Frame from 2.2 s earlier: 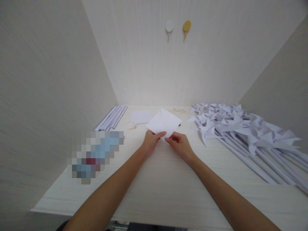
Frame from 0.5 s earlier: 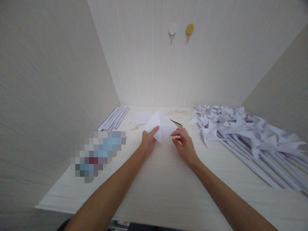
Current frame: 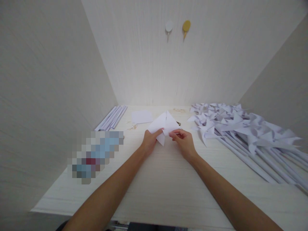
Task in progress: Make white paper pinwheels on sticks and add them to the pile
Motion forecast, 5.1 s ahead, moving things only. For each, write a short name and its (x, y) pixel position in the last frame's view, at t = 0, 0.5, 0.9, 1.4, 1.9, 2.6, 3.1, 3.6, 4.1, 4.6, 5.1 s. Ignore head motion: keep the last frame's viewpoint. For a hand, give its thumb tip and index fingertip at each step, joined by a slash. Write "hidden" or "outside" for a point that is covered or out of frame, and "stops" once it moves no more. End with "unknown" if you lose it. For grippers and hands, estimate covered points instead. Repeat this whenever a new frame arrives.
white paper pinwheel head: (164, 126) (166, 127) (166, 128) (165, 127) (165, 127) (168, 128) (167, 133) (166, 135) (168, 142) (168, 143) (161, 133)
left hand: (165, 129)/(163, 125) (166, 130)/(164, 127) (168, 131)/(164, 128) (167, 131)/(163, 127) (167, 132)/(163, 127) (170, 131)/(165, 128) (167, 134)/(165, 128) (167, 136)/(163, 129) (166, 137)/(166, 130) (168, 143)/(167, 133) (161, 132)/(157, 128)
right hand: (169, 133)/(170, 135) (171, 131)/(173, 135) (171, 132)/(174, 135) (171, 133)/(174, 135) (171, 132)/(173, 134) (170, 132)/(180, 128) (170, 135)/(178, 122) (169, 136)/(178, 122) (170, 140)/(175, 124) (169, 141)/(174, 126) (173, 139)/(171, 132)

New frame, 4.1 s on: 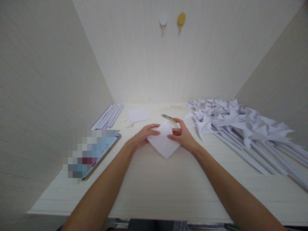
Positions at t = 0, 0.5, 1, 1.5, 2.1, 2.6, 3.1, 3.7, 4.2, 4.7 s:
white paper pinwheel head: (165, 139) (166, 139) (158, 130) (158, 131) (160, 130) (160, 130) (162, 130) stops
left hand: (162, 134)/(163, 127) (166, 140)/(164, 130) (158, 130)/(154, 125) (158, 131)/(154, 126) (160, 130)/(155, 125) (160, 129)/(156, 125) (164, 131)/(159, 125) stops
right hand: (168, 137)/(172, 121) (166, 138)/(171, 123) (170, 136)/(168, 129) (165, 141)/(164, 139) (166, 133)/(168, 135) (167, 133)/(168, 134) (168, 129)/(169, 136) (170, 128)/(169, 131) (167, 130)/(168, 134) (167, 131)/(167, 134)

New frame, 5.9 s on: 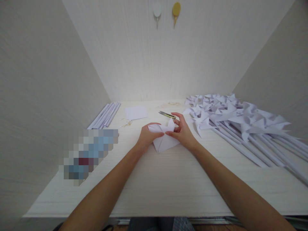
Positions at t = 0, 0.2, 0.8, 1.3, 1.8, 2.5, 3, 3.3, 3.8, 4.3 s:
white paper pinwheel head: (164, 135) (160, 129) (158, 126) (161, 126) (161, 126) (162, 125) (163, 125) (164, 130) (163, 133) (158, 125)
left hand: (164, 135)/(161, 126) (161, 129)/(155, 124) (158, 125)/(153, 121) (161, 127)/(155, 123) (161, 126)/(155, 122) (162, 127)/(155, 121) (163, 126)/(158, 122) (163, 128)/(161, 124) (163, 131)/(156, 129) (157, 124)/(150, 124)
right hand: (165, 133)/(171, 115) (166, 129)/(171, 117) (162, 128)/(161, 130) (163, 126)/(166, 131) (164, 125)/(167, 131) (165, 125)/(167, 131) (164, 125)/(174, 125) (166, 127)/(174, 121) (165, 130)/(172, 121) (158, 133)/(159, 132)

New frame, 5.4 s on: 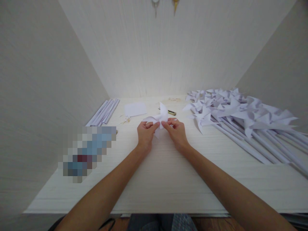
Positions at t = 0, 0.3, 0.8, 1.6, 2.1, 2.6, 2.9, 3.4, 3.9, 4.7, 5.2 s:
white paper pinwheel head: (160, 119) (161, 119) (159, 118) (155, 147) (156, 134) (153, 115) (156, 117) (157, 118) (158, 118) stops
thin wooden toothpick: hidden hidden hidden (131, 117) (144, 121) (160, 119) (160, 121) hidden hidden hidden hidden
left hand: (160, 122)/(153, 123) (162, 122)/(154, 123) (160, 121)/(153, 120) (147, 144)/(156, 137) (151, 134)/(153, 127) (154, 119)/(148, 122) (158, 120)/(152, 121) (158, 121)/(151, 123) (158, 121)/(151, 122) (158, 122)/(153, 117) (156, 122)/(152, 114)
right hand: (162, 122)/(164, 127) (162, 121)/(164, 127) (174, 116)/(171, 121) (132, 120)/(129, 120) (137, 118)/(137, 118) (163, 119)/(163, 123) (162, 120)/(162, 125) (162, 120)/(163, 126) (162, 120)/(164, 126) (165, 119)/(165, 125) (161, 123)/(163, 129)

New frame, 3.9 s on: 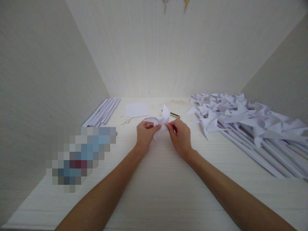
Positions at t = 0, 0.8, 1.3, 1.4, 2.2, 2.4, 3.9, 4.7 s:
left hand: (163, 125)/(154, 125) (163, 125)/(156, 120) (160, 126)/(156, 117) stops

